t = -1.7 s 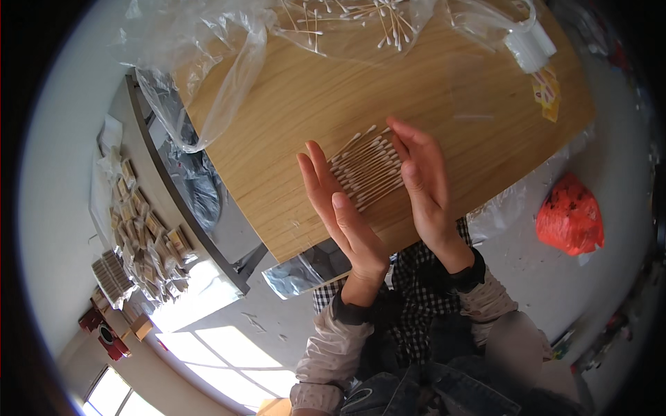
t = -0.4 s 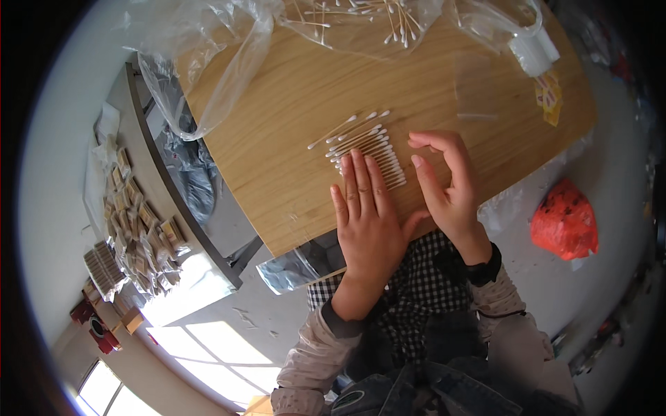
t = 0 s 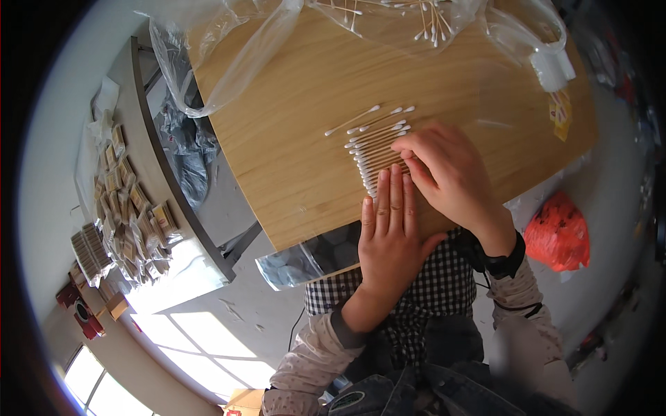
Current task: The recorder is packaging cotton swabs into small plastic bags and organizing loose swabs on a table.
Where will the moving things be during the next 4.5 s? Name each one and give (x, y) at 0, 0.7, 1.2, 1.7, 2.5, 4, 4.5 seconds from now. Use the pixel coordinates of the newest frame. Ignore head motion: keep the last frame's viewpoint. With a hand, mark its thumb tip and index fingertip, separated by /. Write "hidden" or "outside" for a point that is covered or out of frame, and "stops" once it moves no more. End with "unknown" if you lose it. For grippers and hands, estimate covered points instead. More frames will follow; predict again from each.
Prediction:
right hand: (413, 160)/(407, 147) (411, 164)/(406, 151) (530, 227)/(529, 214) (471, 169)/(457, 157) (438, 162)/(431, 172) (421, 173)/(431, 171) (427, 170)/(431, 170)

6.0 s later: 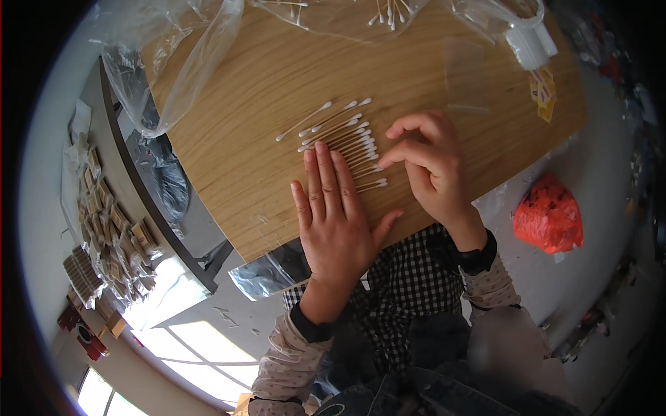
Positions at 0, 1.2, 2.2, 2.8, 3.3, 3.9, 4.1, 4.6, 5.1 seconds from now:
row of cotton swabs: (349, 158) (352, 166) (355, 169) (340, 186) (343, 198) (347, 201) (355, 196) (331, 222) (328, 225)
right hand: (406, 153)/(392, 161) (403, 150)/(380, 140) (393, 144)/(371, 132) (394, 129)/(375, 103) (382, 170)/(367, 131) (335, 164)/(327, 119) (334, 164)/(324, 116) (317, 187)/(291, 157) (308, 195)/(286, 165)

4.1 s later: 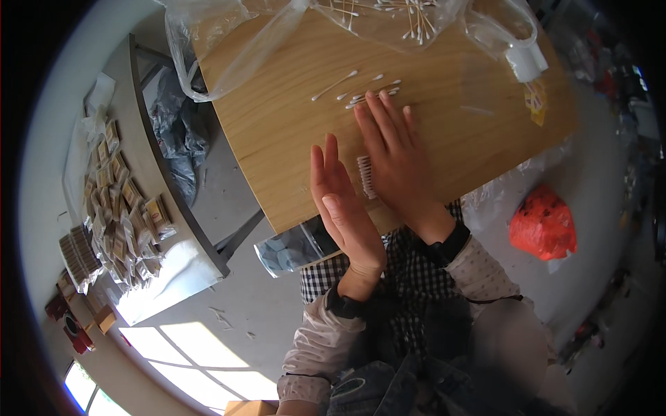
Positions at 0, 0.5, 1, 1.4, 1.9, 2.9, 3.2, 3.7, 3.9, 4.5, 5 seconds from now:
row of cotton swabs: (387, 174) (360, 204) (356, 208) (353, 211) (347, 215) (329, 227) (319, 232) (305, 240) stops
left hand: (320, 195)/(316, 144) (257, 284)/(246, 249) (309, 229)/(303, 175) (278, 253)/(269, 209) (311, 229)/(284, 216) (320, 246)/(304, 213) (323, 248)/(306, 216) (322, 241)/(300, 212) (315, 245)/(293, 219) (292, 293)/(279, 280) (297, 296)/(287, 286)
right hand: (367, 148)/(364, 106) (349, 168)/(331, 137) (340, 175)/(325, 144) (338, 175)/(322, 143) (337, 179)/(316, 147) (316, 195)/(297, 165) (310, 197)/(292, 168) (300, 203)/(278, 171) (317, 194)/(306, 163) (512, 110)/(517, 99) (507, 95)/(515, 84)

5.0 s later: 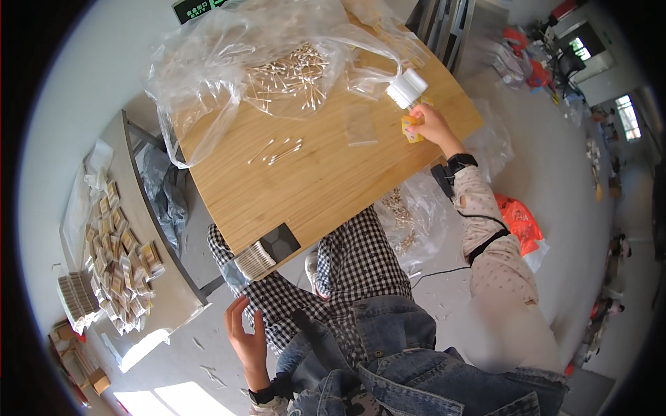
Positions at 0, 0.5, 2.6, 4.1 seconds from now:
yellow paper label: (414, 118) (421, 116) (329, 243) (275, 245)
right hand: (406, 125)/(411, 113) (412, 121)/(419, 119) (330, 241)/(323, 233) (277, 238)/(283, 233)

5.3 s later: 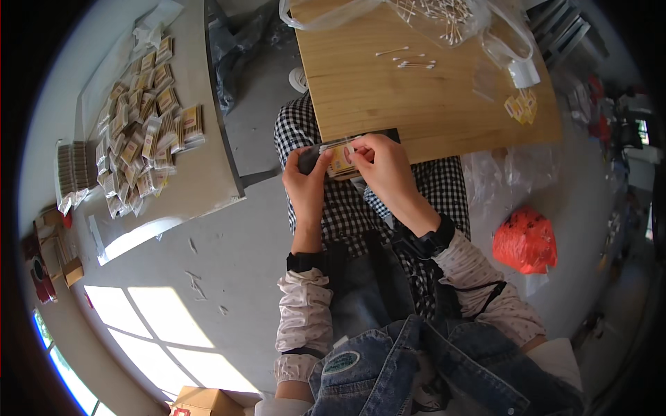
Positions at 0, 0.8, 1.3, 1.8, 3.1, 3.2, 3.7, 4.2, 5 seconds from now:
small bunch of loose cotton swabs: (410, 59) (410, 59) (410, 59) (414, 80) (413, 99) (413, 98) (419, 101) (414, 101) (410, 104)
single cotton swab: hidden hidden hidden hidden (422, 74) (422, 74) (415, 66) (430, 92) hidden
left hand: (326, 150)/(314, 152) (324, 155)/(308, 150) (298, 146)/(277, 135) (409, 90)/(409, 67) (396, 102)/(404, 87) (397, 107)/(402, 82) (396, 117)/(408, 91) (433, 128)/(406, 79) (424, 134)/(390, 83)
right hand: (350, 152)/(355, 149) (367, 140)/(361, 115) (396, 115)/(408, 86) (412, 92)/(421, 58) (418, 113)/(415, 105) (421, 113)/(423, 101) (423, 71)/(424, 69) (436, 97)/(434, 92) (444, 81)/(445, 79)

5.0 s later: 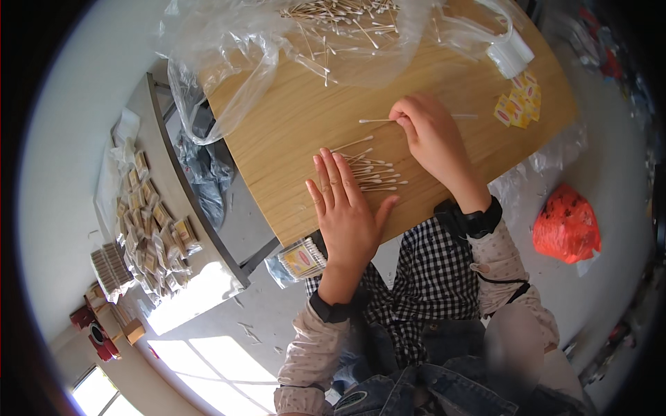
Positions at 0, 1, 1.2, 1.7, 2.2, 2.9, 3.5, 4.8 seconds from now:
small bunch of loose cotton swabs: (364, 172) (363, 162) (368, 170) (367, 178) (366, 177) (370, 158) (367, 174) (367, 177)
single cotton swab: (380, 121) (513, 183) (511, 194) hidden hidden hidden hidden hidden
single cotton swab: hidden hidden hidden (360, 159) (461, 157) hidden hidden hidden
left hand: (396, 195)/(334, 155) (393, 180)/(344, 116) (396, 203)/(344, 146) (408, 208)/(349, 160) (405, 210)/(347, 161) (411, 184)/(351, 136) (304, 191)/(283, 162) (339, 195)/(334, 190)
right hand: (403, 120)/(402, 119) (522, 187)/(521, 183) (527, 197)/(526, 190) (372, 154)/(369, 148) (481, 169)/(481, 159) (436, 168)/(435, 148) (417, 147)/(409, 125) (404, 156)/(402, 151)

